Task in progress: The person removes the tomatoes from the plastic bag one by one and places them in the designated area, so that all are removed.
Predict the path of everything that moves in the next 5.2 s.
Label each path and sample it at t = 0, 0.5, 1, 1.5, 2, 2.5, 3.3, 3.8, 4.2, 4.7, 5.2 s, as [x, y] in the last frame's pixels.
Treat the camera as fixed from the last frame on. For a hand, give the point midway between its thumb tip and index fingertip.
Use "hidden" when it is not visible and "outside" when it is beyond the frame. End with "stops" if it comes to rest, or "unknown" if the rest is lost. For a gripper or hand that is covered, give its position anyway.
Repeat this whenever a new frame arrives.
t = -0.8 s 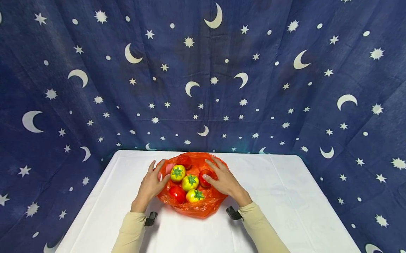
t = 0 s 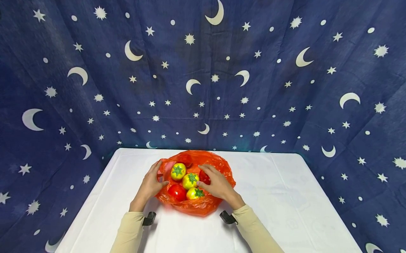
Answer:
yellow-red tomato with green stem: [190, 181] [190, 181] [190, 181] [191, 181] [191, 179] [193, 176] [199, 174] [212, 172] [221, 167] [230, 164] [237, 163]
right hand: [198, 175] [193, 178] [190, 179] [189, 179] [190, 178] [192, 175] [198, 173] [212, 170] [222, 165] [231, 161] [239, 161]

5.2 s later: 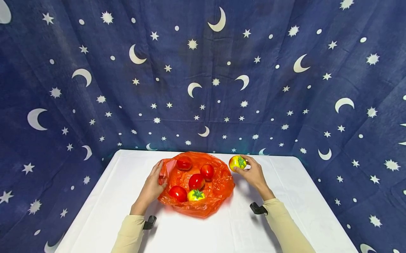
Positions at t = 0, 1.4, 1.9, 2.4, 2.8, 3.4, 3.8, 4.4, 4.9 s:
right hand: [239, 162] [243, 162] [243, 162] [243, 161] [246, 160] [240, 158] [236, 159] [228, 164] [219, 169]

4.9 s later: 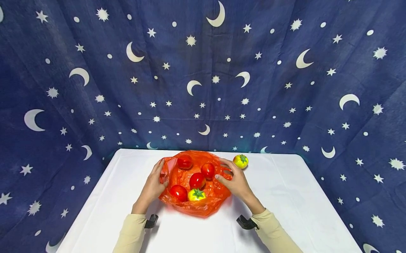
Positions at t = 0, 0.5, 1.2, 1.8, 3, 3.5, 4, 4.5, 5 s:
yellow-red tomato with green stem: [197, 195] [197, 195] [197, 195] [196, 196] [197, 198] [200, 190] [203, 184] [211, 178] [222, 175]
right hand: [219, 169] [207, 177] [199, 186] [197, 192] [195, 199] [198, 189] [202, 183] [210, 178] [221, 174]

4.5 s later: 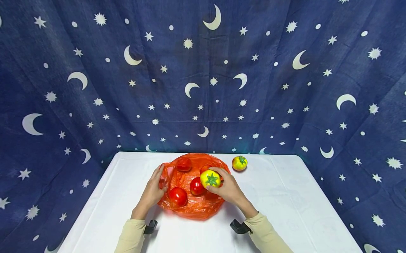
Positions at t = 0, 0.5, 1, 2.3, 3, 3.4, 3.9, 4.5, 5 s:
yellow-red tomato with green stem: [210, 180] [220, 177] [231, 173] [252, 165] [258, 164] [259, 166] [256, 166] stops
right hand: [209, 179] [220, 176] [231, 171] [253, 162] [261, 162] [262, 164] [259, 163] [260, 163] [261, 159]

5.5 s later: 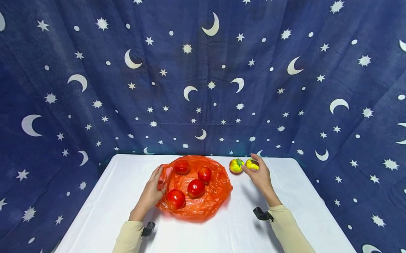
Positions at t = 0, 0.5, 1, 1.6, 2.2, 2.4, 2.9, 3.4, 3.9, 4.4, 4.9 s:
right hand: [249, 161] [235, 167] [223, 170] [215, 171] [200, 178] [195, 183] [185, 191] [180, 195] [177, 195] [176, 198] [178, 194]

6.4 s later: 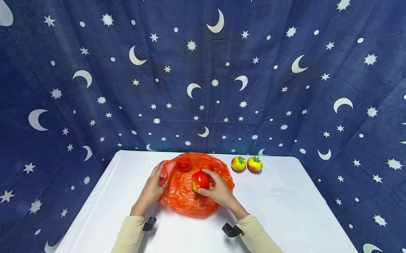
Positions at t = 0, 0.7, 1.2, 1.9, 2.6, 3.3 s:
red tomato with yellow patch: [200, 182] [210, 181] [217, 178] [226, 176] [236, 177] [240, 178]
right hand: [200, 181] [211, 179] [219, 177] [227, 176] [237, 175] [243, 176]

